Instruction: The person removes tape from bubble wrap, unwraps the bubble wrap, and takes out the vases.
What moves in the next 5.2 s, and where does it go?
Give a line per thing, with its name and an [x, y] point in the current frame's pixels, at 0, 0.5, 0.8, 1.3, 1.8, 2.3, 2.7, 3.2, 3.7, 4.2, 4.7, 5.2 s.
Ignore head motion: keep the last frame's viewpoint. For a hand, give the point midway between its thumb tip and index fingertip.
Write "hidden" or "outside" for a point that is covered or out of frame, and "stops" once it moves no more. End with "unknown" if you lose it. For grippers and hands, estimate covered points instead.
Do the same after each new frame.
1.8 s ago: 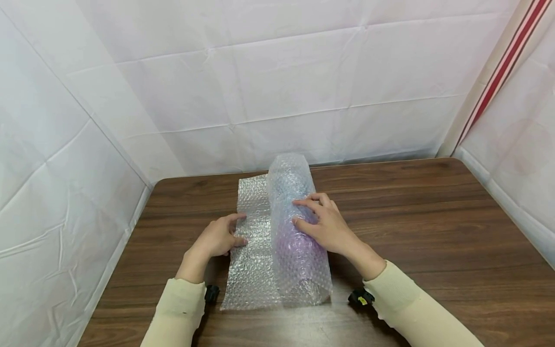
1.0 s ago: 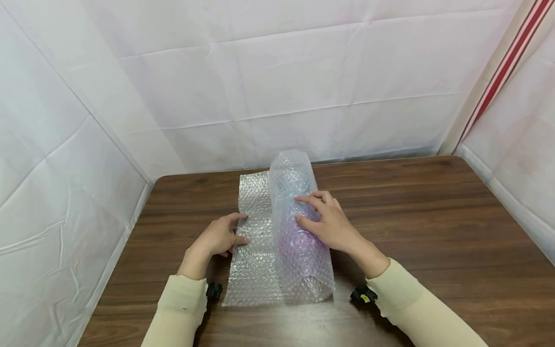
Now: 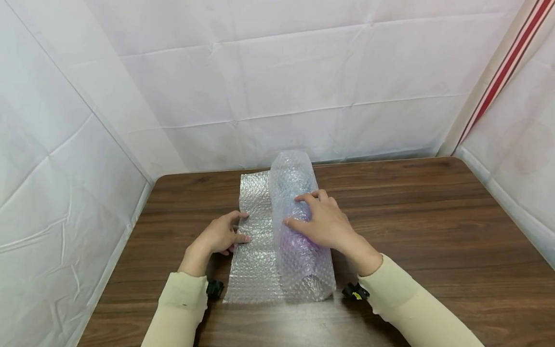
clear bubble wrap sheet: [284, 234] [283, 234] [282, 234] [283, 235] [283, 233] [283, 233] [284, 231] [286, 230] [289, 229] [291, 229] [292, 230] [295, 230]
right hand: [292, 208] [293, 207] [293, 207] [298, 202] [303, 198] [307, 196] [313, 194] [318, 193] [324, 193] [329, 193] stops

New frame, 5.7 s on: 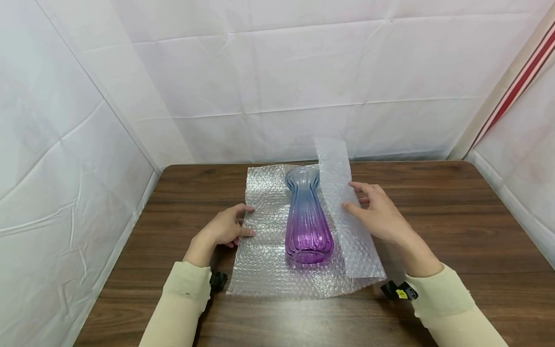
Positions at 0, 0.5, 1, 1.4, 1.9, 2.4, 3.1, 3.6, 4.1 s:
clear bubble wrap sheet: [304, 227] [306, 227] [308, 228] [308, 228] [309, 228] [310, 228] [311, 228] stops
right hand: [346, 191] [349, 191] [353, 193] [355, 195] [357, 194] [359, 196] [365, 200] [370, 201] [374, 203]

